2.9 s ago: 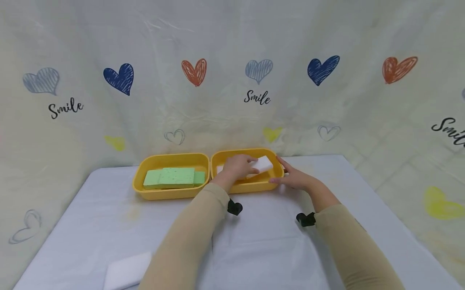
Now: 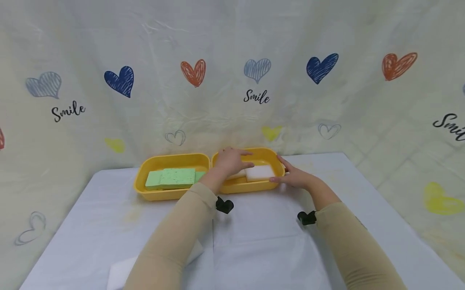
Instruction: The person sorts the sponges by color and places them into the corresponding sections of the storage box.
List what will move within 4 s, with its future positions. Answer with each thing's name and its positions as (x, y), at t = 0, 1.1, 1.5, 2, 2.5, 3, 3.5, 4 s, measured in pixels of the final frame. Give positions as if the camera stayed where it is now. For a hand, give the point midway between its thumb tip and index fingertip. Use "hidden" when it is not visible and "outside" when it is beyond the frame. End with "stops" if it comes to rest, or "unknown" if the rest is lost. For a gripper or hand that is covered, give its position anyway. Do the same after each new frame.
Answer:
white sponge: (195, 251) (195, 251) (195, 251) (177, 257) (179, 256) (188, 234) (210, 190) (232, 164)
left hand: (260, 160) (215, 206) (199, 233) (195, 252) (193, 255) (198, 238) (219, 192) (239, 168)

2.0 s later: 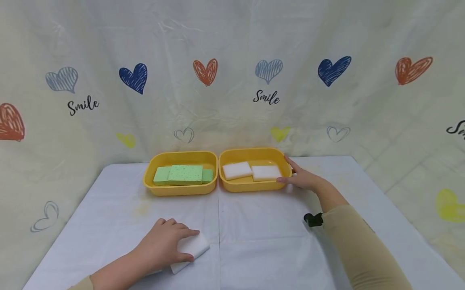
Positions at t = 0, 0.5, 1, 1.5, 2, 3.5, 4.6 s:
white sponge: (189, 251) (190, 250) (198, 229) (220, 187) (241, 163) stops
left hand: (202, 249) (200, 251) (205, 235) (226, 191) (247, 167) (244, 163) (193, 214)

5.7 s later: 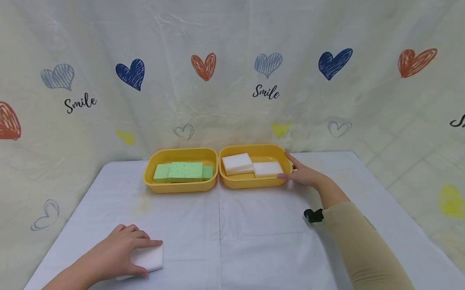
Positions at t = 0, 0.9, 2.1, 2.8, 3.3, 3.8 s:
white sponge: (143, 260) (176, 217) (258, 155) (274, 156) (279, 158) (278, 163)
left hand: (162, 260) (187, 221) (264, 156) (280, 156) (285, 160) (284, 165)

